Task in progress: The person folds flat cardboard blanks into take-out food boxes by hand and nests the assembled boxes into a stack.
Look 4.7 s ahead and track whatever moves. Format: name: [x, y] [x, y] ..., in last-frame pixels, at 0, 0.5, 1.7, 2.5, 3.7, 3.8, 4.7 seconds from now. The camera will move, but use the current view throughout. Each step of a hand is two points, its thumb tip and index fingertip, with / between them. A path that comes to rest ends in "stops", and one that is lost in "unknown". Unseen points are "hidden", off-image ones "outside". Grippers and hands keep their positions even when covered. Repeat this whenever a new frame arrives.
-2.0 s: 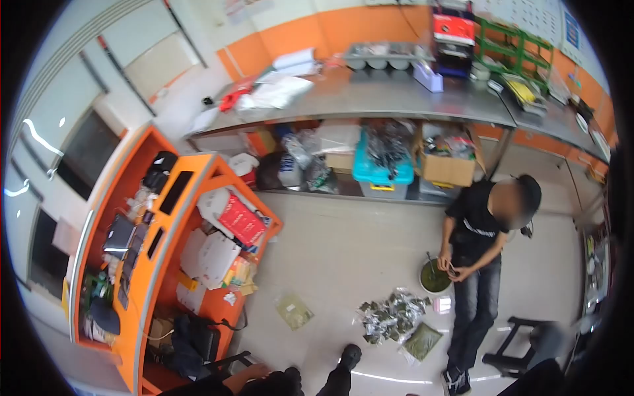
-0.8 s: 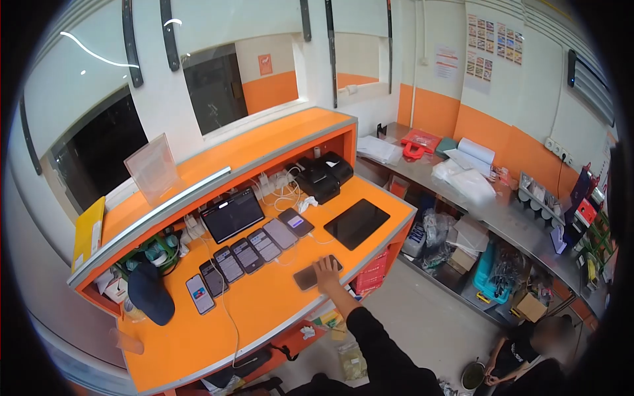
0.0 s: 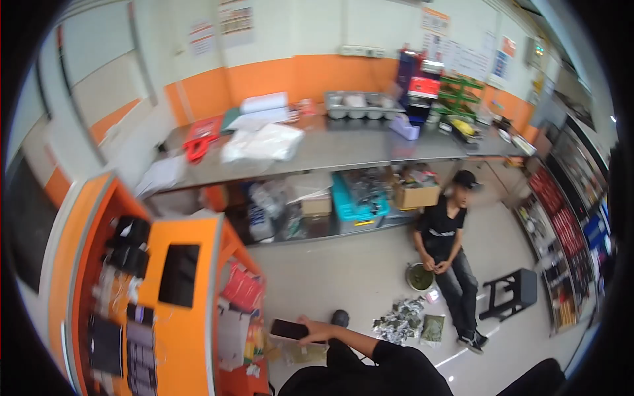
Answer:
black smartphone: [290, 330] [399, 299] hidden hidden [318, 274] [324, 280] [364, 322]
left hand: [271, 380]/[272, 385] [314, 274]/[312, 280] [361, 232]/[358, 232] [417, 187]/[420, 184] [329, 241]/[325, 241] [334, 246]/[329, 245] [391, 293]/[393, 290]
right hand: [300, 343]/[298, 320] [397, 299]/[408, 303] [362, 264]/[357, 274] [343, 269]/[337, 276] [315, 279]/[311, 283] [309, 286]/[306, 289] [358, 322]/[361, 328]

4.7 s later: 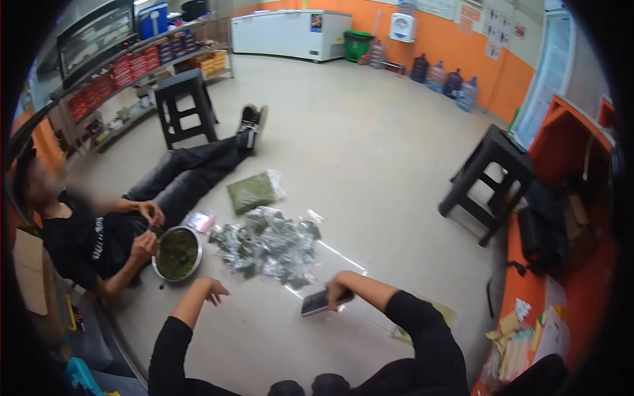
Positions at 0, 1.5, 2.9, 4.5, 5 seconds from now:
black smartphone: [324, 301] [429, 346] stops
stack of flat cardboard box blanks: [537, 346] [537, 346] [570, 318] hidden hidden
left hand: [227, 293]/[221, 294] outside [310, 373]/[301, 362] unknown
right hand: [335, 311]/[334, 298] [429, 358]/[445, 349] unknown

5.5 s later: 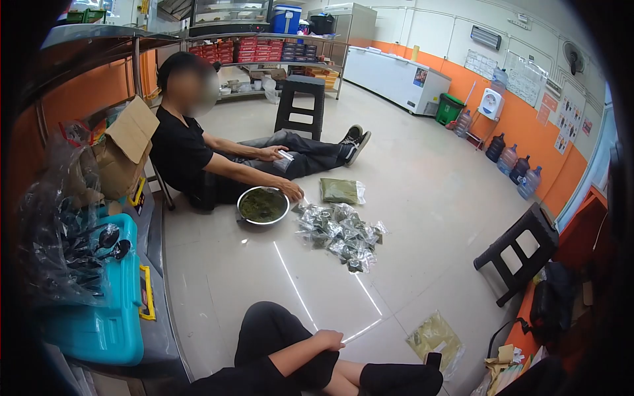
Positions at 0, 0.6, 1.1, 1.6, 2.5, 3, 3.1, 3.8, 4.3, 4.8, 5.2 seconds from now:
stack of flat cardboard box blanks: hidden hidden [571, 336] [343, 349] [309, 348] [381, 315] [380, 315] [369, 348] [386, 318] [358, 357] [366, 354]
left hand: [344, 344]/[337, 338] [344, 345]/[338, 339] [350, 345]/[346, 338] [284, 315]/[318, 320] [243, 355]/[266, 340] [320, 329]/[317, 315] [316, 324]/[313, 313] [332, 338]/[331, 338] [340, 330]/[337, 325] [317, 363]/[308, 337] [323, 367]/[324, 340]

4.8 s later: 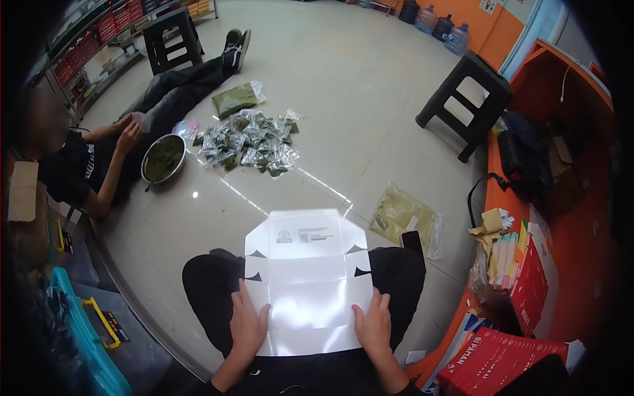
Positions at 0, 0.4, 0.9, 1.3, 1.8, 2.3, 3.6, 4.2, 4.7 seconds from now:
red and white cardboard box blank: [307, 282] [305, 281] [306, 274] [305, 273] [310, 273] [304, 274] [218, 250] [219, 258] [219, 280]
left hand: [267, 307]/[243, 282] [272, 310]/[253, 282] [310, 318]/[288, 290] [311, 315]/[290, 288] [290, 297]/[282, 278] [285, 314]/[271, 292] [248, 275]/[242, 262] [269, 301]/[258, 287] [282, 319]/[262, 299]
right hand: [356, 307]/[375, 288] [338, 314]/[350, 287] [315, 316]/[336, 290] [315, 319]/[330, 295] [314, 325]/[333, 298] [325, 305]/[345, 282] [272, 347]/[279, 339] [301, 326]/[299, 321] [295, 331]/[292, 322]

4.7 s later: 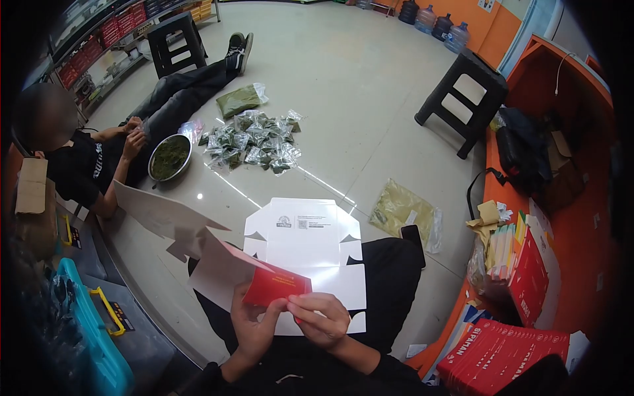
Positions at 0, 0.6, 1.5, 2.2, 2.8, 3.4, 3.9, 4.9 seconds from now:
red and white cardboard box blank: [223, 259] [232, 289] [209, 304] [213, 264] [148, 286] [206, 273] [204, 331] [299, 275]
left hand: [281, 297]/[262, 278] [285, 310]/[264, 285] [274, 324]/[256, 299] [281, 332]/[262, 308] [202, 326]/[171, 295] [222, 339]/[211, 302] [217, 378]/[206, 346] [279, 311]/[282, 280]
right hand: [293, 311]/[290, 300] [293, 313]/[296, 305] [280, 329]/[280, 324] [313, 306]/[302, 290] [297, 329]/[299, 293] [295, 322]/[297, 290] [297, 335]/[294, 305] [325, 281]/[323, 273]

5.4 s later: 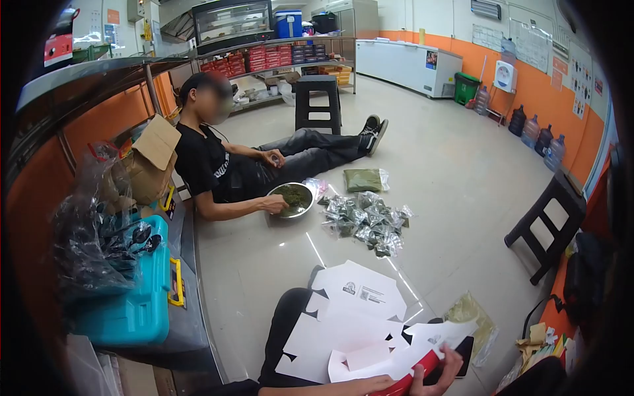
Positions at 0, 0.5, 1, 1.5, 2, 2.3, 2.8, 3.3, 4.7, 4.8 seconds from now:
red and white cardboard box blank: [396, 354] [385, 355] [376, 357] [371, 349] [366, 352] [363, 357] [367, 360] [394, 331] [414, 341] [408, 340]
left hand: outside/[373, 391] outside/[394, 391] [364, 393]/[379, 379] [362, 386]/[373, 374] [357, 389]/[365, 377] [358, 384]/[366, 367] [373, 381]/[382, 355] [326, 306]/[307, 281] [366, 366]/[371, 340] [361, 361]/[366, 338]
right hand: [424, 363]/[447, 347] [398, 386]/[405, 380] [385, 393]/[387, 386] [378, 388]/[376, 383] [374, 391]/[375, 384] [363, 392]/[370, 374] outside/[375, 373] [379, 395]/[413, 364] [407, 325]/[395, 318] [397, 327]/[389, 321]

